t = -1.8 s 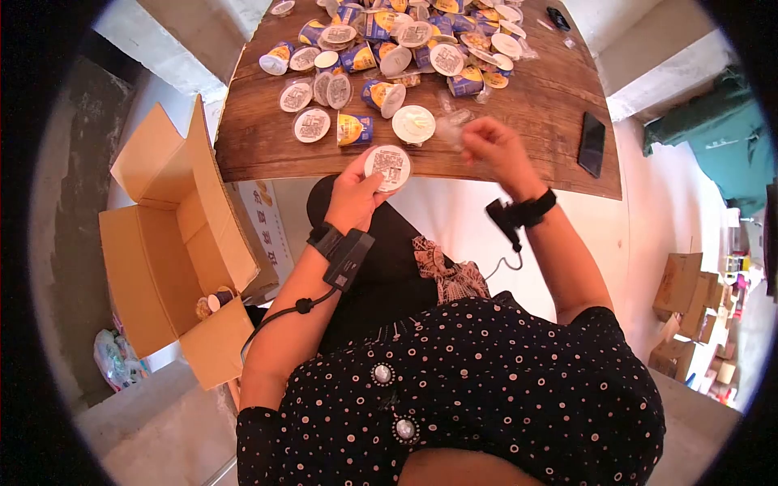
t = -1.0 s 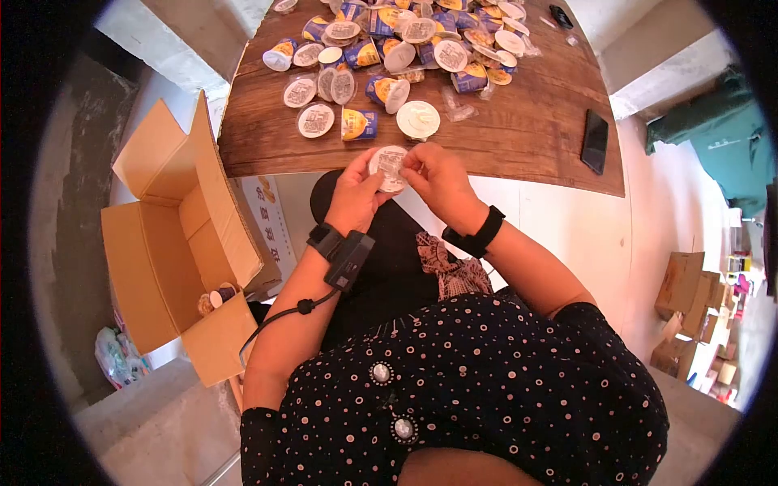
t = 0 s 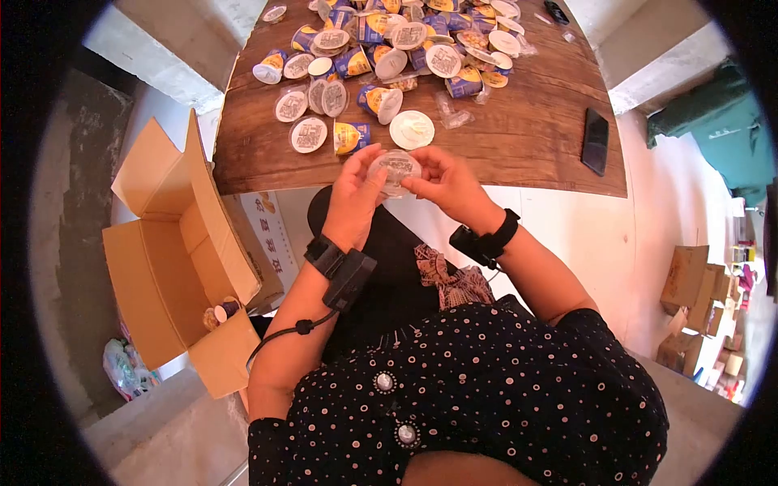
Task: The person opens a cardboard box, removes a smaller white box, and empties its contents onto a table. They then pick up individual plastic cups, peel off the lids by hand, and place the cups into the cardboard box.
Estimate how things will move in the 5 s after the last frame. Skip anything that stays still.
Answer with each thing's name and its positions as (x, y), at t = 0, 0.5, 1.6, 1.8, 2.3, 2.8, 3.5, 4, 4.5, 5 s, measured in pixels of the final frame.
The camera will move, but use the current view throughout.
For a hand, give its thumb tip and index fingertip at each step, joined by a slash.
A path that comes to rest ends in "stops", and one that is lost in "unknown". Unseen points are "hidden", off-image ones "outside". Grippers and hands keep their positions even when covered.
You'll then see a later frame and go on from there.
clear domed cereal lid: (395, 173) (413, 119) (414, 124) (414, 123) (413, 125) (413, 126) (378, 162) (361, 175) (356, 167) (340, 178)
blue and yellow yogurt cup: (411, 129) (411, 129) (414, 127) (414, 127) (413, 129) (414, 135) (379, 176) (361, 195) (364, 214) (349, 225)
left hand: (383, 168)/(383, 150) (370, 140)/(377, 136) (398, 125)/(404, 119) (395, 126)/(401, 119) (392, 128)/(397, 115) (394, 132)/(398, 119) (362, 151)/(380, 145) (335, 161)/(365, 157) (334, 178)/(358, 154) (318, 194)/(330, 156)
right hand: (404, 181)/(405, 162) (437, 134)/(429, 112) (428, 146)/(422, 106) (424, 141)/(418, 105) (422, 139)/(414, 102) (419, 144)/(422, 105) (398, 161)/(396, 137) (376, 167)/(369, 157) (388, 153)/(364, 169) (375, 167)/(352, 161)

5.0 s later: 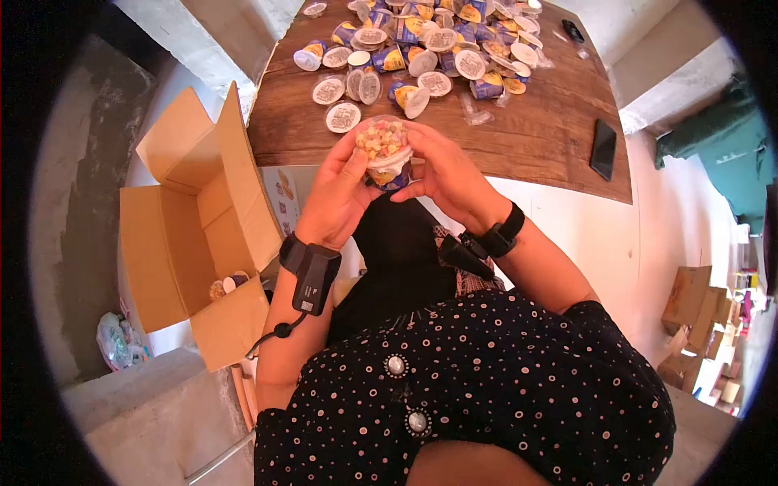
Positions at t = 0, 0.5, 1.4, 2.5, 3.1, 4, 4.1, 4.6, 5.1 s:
clear domed cereal lid: (383, 139) (332, 171) (293, 191) (164, 275) (249, 275) stops
blue and yellow yogurt cup: (391, 171) (353, 142) (302, 173) (163, 277) (251, 276) (226, 270) (226, 270) hidden hidden
blue and yellow yogurt cup: (379, 130) (379, 130) (379, 130) (379, 130) (379, 130) (379, 130) (379, 130) (383, 135) (405, 125)
left hand: (363, 147)/(374, 121) (299, 168)/(326, 124) (279, 195)/(284, 154) (171, 304)/(168, 299) (202, 308)/(197, 299) (190, 298)/(188, 287) (185, 283)/(183, 272) (317, 198)/(323, 182) (382, 160)/(382, 154)
right hand: (416, 129)/(393, 128) (358, 187)/(370, 103) (311, 203)/(318, 137) (165, 284)/(167, 272) (251, 273)/(254, 265) (199, 253)/(191, 244) (222, 214)/(214, 202) (378, 132)/(379, 121) (424, 117)/(424, 111)

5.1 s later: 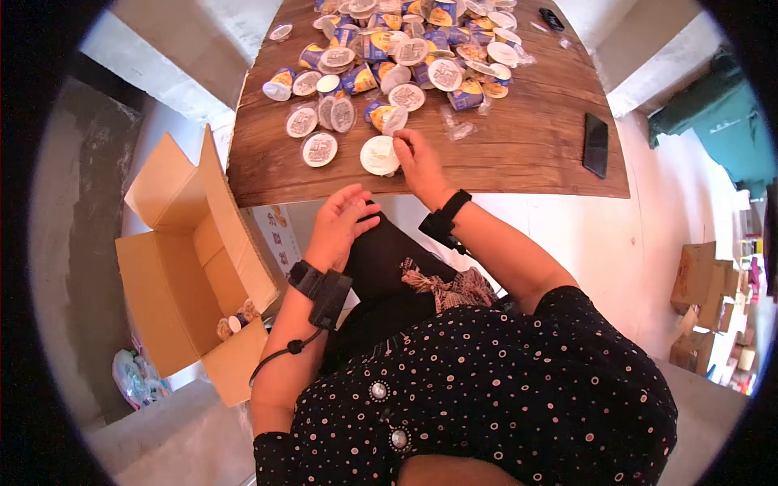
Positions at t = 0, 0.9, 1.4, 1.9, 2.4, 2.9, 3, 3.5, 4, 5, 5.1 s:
clear domed cereal lid: (406, 97) (428, 104) (382, 197) (383, 195) (387, 202) (387, 198) (385, 190) (381, 155) (378, 145) (385, 150) (385, 150)
clear wrapped small spoon: (461, 131) (459, 131) (459, 131) (465, 139) (392, 196) (388, 196) (386, 189) (385, 156) hidden hidden hidden
left hand: (361, 198)/(362, 188) (361, 194)/(369, 186) (375, 202)/(384, 184) (374, 199)/(381, 182) (381, 203)/(386, 183) (378, 195)/(381, 177) (376, 186)/(380, 169) (355, 162)/(357, 149) (359, 152)/(366, 156) (365, 152)/(367, 141) (366, 153)/(368, 140)
right hand: (400, 142)/(400, 135) (447, 122)/(447, 118) (469, 134)/(468, 121) (470, 149)/(476, 141) (401, 200)/(402, 194) (394, 194)/(390, 187) (392, 186)/(389, 180) (397, 158)/(394, 138) (398, 150)/(383, 138) (398, 159)/(391, 130) (400, 161)/(394, 133)

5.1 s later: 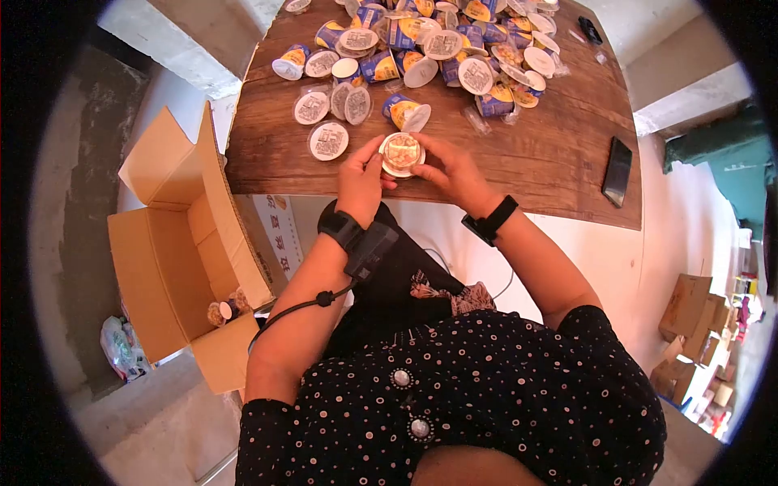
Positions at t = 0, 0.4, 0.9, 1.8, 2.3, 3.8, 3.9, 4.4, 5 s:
blue and yellow yogurt cup: (401, 163) (401, 163) (367, 193) (199, 353) (144, 353) (175, 298) (195, 275) (254, 282) (262, 291)
clear domed cereal lid: (401, 152) (401, 152) (381, 158) (208, 300) (158, 320) (172, 292) (194, 272) hidden hidden
left hand: (380, 153)/(384, 138) (380, 155)/(385, 141) (347, 157)/(373, 149) (188, 311)/(206, 281) (149, 338)/(150, 304) (171, 319)/(184, 302) (183, 321)/(186, 310) (198, 321)/(192, 313) (195, 322)/(192, 313)
right hand: (417, 169)/(415, 137) (417, 172)/(415, 138) (394, 176)/(392, 147) (202, 303)/(206, 273) (144, 325)/(154, 305) (177, 300)/(176, 286) (199, 279)/(202, 271) (251, 281)/(255, 265) (258, 288)/(264, 278)

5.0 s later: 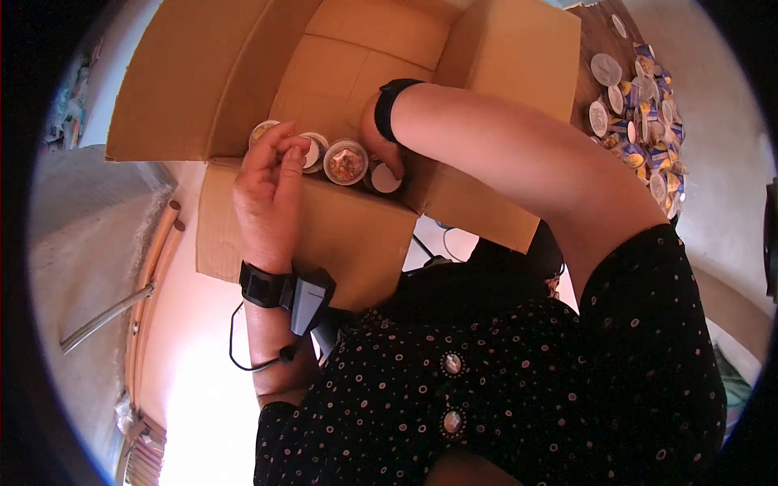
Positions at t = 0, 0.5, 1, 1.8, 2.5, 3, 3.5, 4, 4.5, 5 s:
blue and yellow yogurt cup: (387, 177) (496, 225) hidden hidden hidden hidden hidden hidden hidden hidden
blue and yellow yogurt cup: (631, 208) (631, 208) (635, 212) (617, 219) stops
left hand: (295, 149)/(293, 126) (295, 150)/(295, 129) (597, 234)/(597, 213) (576, 274)/(573, 263) (617, 225)/(611, 213) (604, 225)/(604, 209) stops
right hand: (404, 176)/(392, 162) (537, 176)/(523, 142) (638, 232)/(654, 224) (623, 236)/(619, 232) (622, 241)/(618, 236) (623, 237)/(624, 233) (619, 237)/(622, 240) (626, 246)/(627, 242) (623, 226)/(623, 224) (649, 211)/(653, 207)

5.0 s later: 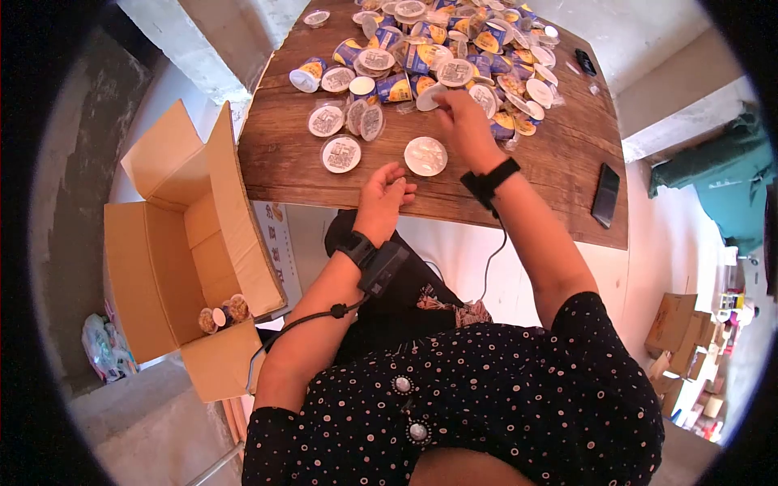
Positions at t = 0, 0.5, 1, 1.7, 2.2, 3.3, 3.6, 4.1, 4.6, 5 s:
blue and yellow yogurt cup: (425, 157) (425, 157) (425, 157) (425, 157) (428, 164) (429, 161) (429, 160) (428, 162) (385, 203) (327, 251)
clear domed cereal lid: (372, 122) (369, 124) (411, 111) (431, 141) (427, 145) (426, 152) (427, 153) (426, 152) (385, 165) (334, 200)
left hand: (401, 179)/(398, 164) (400, 178)/(398, 164) (396, 180)/(396, 165) (393, 167)/(388, 154) (412, 157)/(414, 147) (411, 148)/(414, 137) (413, 149)/(417, 135) (408, 152)/(413, 142) (355, 175)/(391, 174) (276, 240)/(309, 219)
right hand: (438, 112)/(439, 102) (374, 120)/(359, 107) (425, 102)/(429, 99) (455, 151)/(456, 145) (456, 156)/(460, 147) (449, 147)/(441, 137) (449, 145)/(441, 135) (449, 148)/(442, 135) (414, 164)/(399, 171) (335, 210)/(322, 202)

